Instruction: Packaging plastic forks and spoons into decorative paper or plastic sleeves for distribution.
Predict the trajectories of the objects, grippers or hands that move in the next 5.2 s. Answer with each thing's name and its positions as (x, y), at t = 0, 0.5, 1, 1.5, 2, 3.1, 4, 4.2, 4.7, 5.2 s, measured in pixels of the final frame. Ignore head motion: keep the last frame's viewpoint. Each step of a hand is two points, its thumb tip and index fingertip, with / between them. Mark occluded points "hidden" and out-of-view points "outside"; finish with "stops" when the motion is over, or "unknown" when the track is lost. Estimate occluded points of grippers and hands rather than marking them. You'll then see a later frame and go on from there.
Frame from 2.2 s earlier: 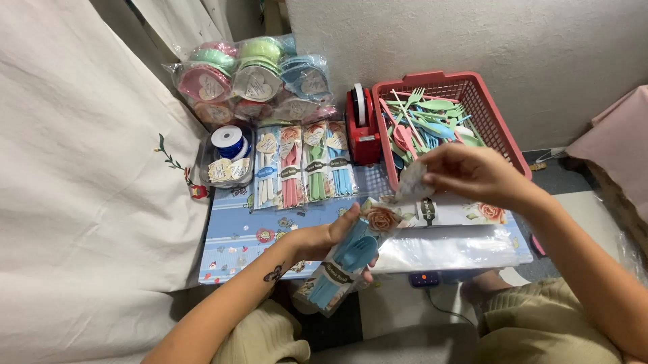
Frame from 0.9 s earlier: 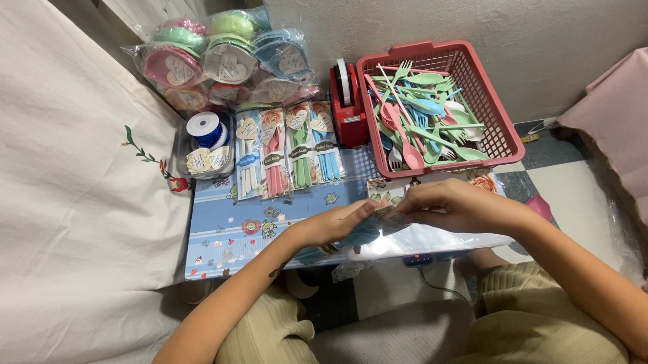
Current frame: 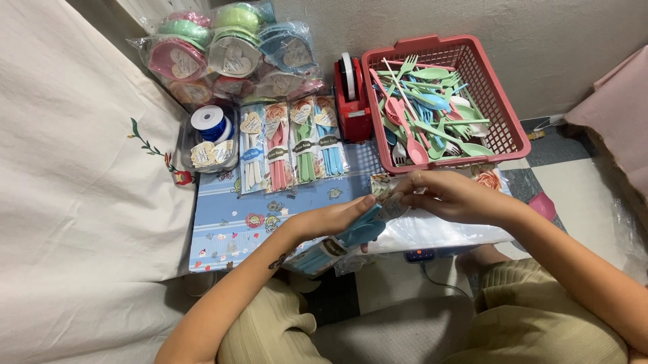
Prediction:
blue cutlery pack in clear sleeve: (342, 239) (342, 247) (339, 244) (337, 244) (338, 251) (348, 209) (346, 207) (353, 206) (364, 207) (352, 217)
heart-shaped paper tag: (393, 205) (389, 211) (376, 216) (371, 218) (371, 231) (350, 215) hidden hidden hidden hidden
left hand: (371, 196)/(385, 198) (371, 234)/(390, 217) (373, 237)/(383, 224) (375, 238)/(381, 229) (378, 250)/(384, 242) (357, 228)/(367, 214) (356, 215)/(370, 190) (359, 221)/(369, 186) (352, 216)/(343, 223) (340, 252)/(340, 263)
right hand: (406, 202)/(398, 199) (403, 200)/(394, 193) (404, 204)/(386, 206) (402, 207)/(381, 205) (400, 226)/(380, 232) (377, 209)/(377, 203) (375, 210)/(371, 207) (380, 207)/(381, 206) (384, 213)/(390, 211) (379, 253)/(387, 253)

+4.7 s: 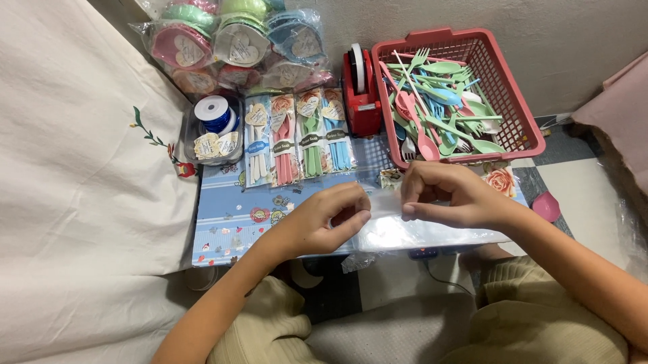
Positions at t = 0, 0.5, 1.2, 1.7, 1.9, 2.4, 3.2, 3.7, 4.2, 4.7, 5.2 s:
blue cutlery pack in clear sleeve: (381, 205) (364, 215) (362, 210) (361, 210) stops
left hand: (369, 215)/(359, 222) (351, 251)/(351, 262) (357, 240)/(361, 223) (355, 241)/(370, 247) (354, 240)/(371, 245) (347, 241)/(363, 249) stops
right hand: (402, 212)/(407, 210) (392, 253)/(399, 253) (389, 235)/(393, 225) (393, 165)/(382, 152) (379, 122)/(368, 78) (371, 105)/(360, 81) (386, 78)/(363, 66) (367, 82)/(366, 78) (369, 91)/(369, 87) (368, 100)/(365, 97) (367, 116)/(365, 116)

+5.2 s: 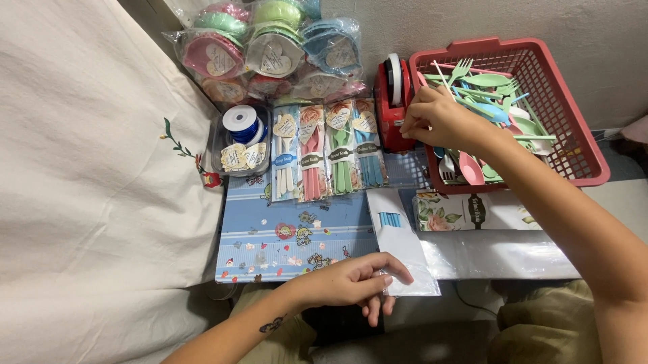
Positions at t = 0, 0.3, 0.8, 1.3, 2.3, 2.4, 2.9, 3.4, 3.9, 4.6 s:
left hand: (392, 277)/(409, 285) (393, 277)/(410, 285) (392, 277)/(410, 284) (395, 278)/(411, 283) (388, 266)/(413, 262) (388, 265)/(413, 261) (387, 262)/(399, 234) (387, 261)/(395, 233) (386, 259)/(395, 232) (385, 258)/(390, 237)
right hand: (408, 134)/(406, 134) (406, 136)/(405, 140) (420, 130)/(414, 138) (412, 161)/(408, 155) (439, 250)/(424, 245) (439, 247)/(422, 242) (461, 253)/(420, 206) (453, 255)/(406, 218) (447, 243)/(401, 243) (450, 246)/(401, 240)

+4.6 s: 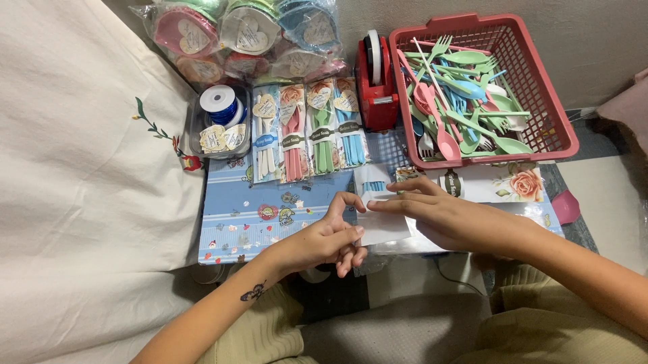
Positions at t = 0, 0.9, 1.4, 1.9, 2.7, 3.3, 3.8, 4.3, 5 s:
blue cutlery pack in clear sleeve: (380, 204) (382, 207) (380, 207) (377, 213) (361, 138) (342, 121) (350, 128) stops
heart-shaped paper tag: hidden hidden hidden hidden (357, 102) (336, 87) (345, 96) stops
left hand: (361, 229)/(366, 209) (361, 232)/(366, 222) (360, 231)/(365, 220) (355, 229)/(362, 218) (358, 272)/(367, 234) (357, 278)/(369, 242) (365, 284)/(379, 269) (353, 270)/(369, 236) (361, 237)/(370, 235)
right hand: (423, 215)/(376, 211) (421, 220)/(379, 224) (421, 214)/(383, 227) (412, 218)/(369, 211) (360, 182)/(365, 185) (363, 165)/(359, 142) (367, 167)/(360, 131) (420, 265)/(415, 237) (422, 259)/(426, 250)

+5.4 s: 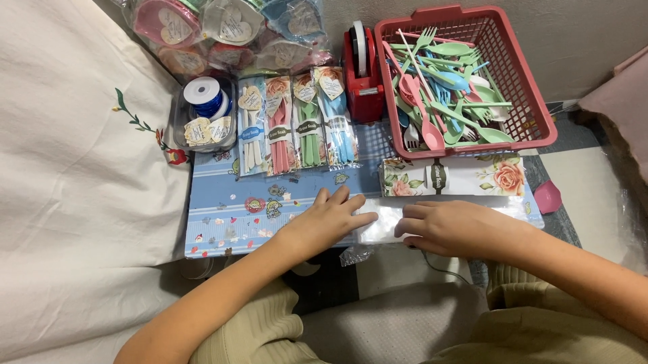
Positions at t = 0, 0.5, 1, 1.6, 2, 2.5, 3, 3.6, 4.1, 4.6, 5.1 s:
empty clear plastic sleeve: (440, 219) (437, 219) (419, 183) (377, 244) (341, 185) (353, 187) (351, 188) (347, 183) (351, 184) (350, 184) (346, 179)
floral paper backing card: (454, 176) (454, 176) (454, 176) (454, 176) (454, 176) (454, 176) (454, 176) (454, 176) (454, 174) (461, 178) (469, 186)
left hand: (351, 224)/(365, 220) (373, 229)/(364, 232) (350, 272)/(365, 308) (337, 241)/(402, 208) (343, 185)/(368, 171) (357, 191)/(373, 166) (378, 208)/(373, 210) (360, 200)/(353, 208) (363, 201)/(359, 211) (362, 202)/(357, 210) (361, 195)/(349, 204)
right hand: (406, 244)/(410, 235) (396, 250)/(394, 227) (439, 194)/(423, 196) (429, 270)/(408, 281) (415, 182)/(395, 164) (393, 193)/(385, 187) (387, 204)/(388, 199) (441, 186)/(437, 167) (451, 190)/(421, 181) (444, 201)/(429, 183) (468, 211)/(463, 199)

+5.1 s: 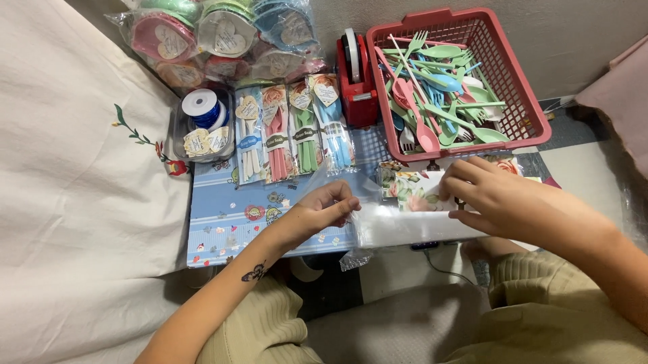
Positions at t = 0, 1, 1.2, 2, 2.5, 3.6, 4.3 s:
empty clear plastic sleeve: (342, 187) (344, 189) (344, 190) (336, 197) (337, 198) (327, 186) (339, 197)
floral paper backing card: (466, 189) (473, 199) (472, 197) (420, 222) (421, 233) (409, 244) (420, 232)
left hand: (357, 202)/(346, 211) (367, 208)/(362, 213) (372, 211)/(365, 216) (377, 224)/(383, 215) (378, 228)/(380, 224) (348, 189)/(372, 171) (366, 210)/(369, 212)
right hand: (465, 213)/(460, 202) (471, 229)/(432, 206) (467, 228)/(432, 212) (413, 246)/(401, 206) (398, 238)/(424, 248) (413, 243)/(427, 243) (400, 231)/(421, 224)

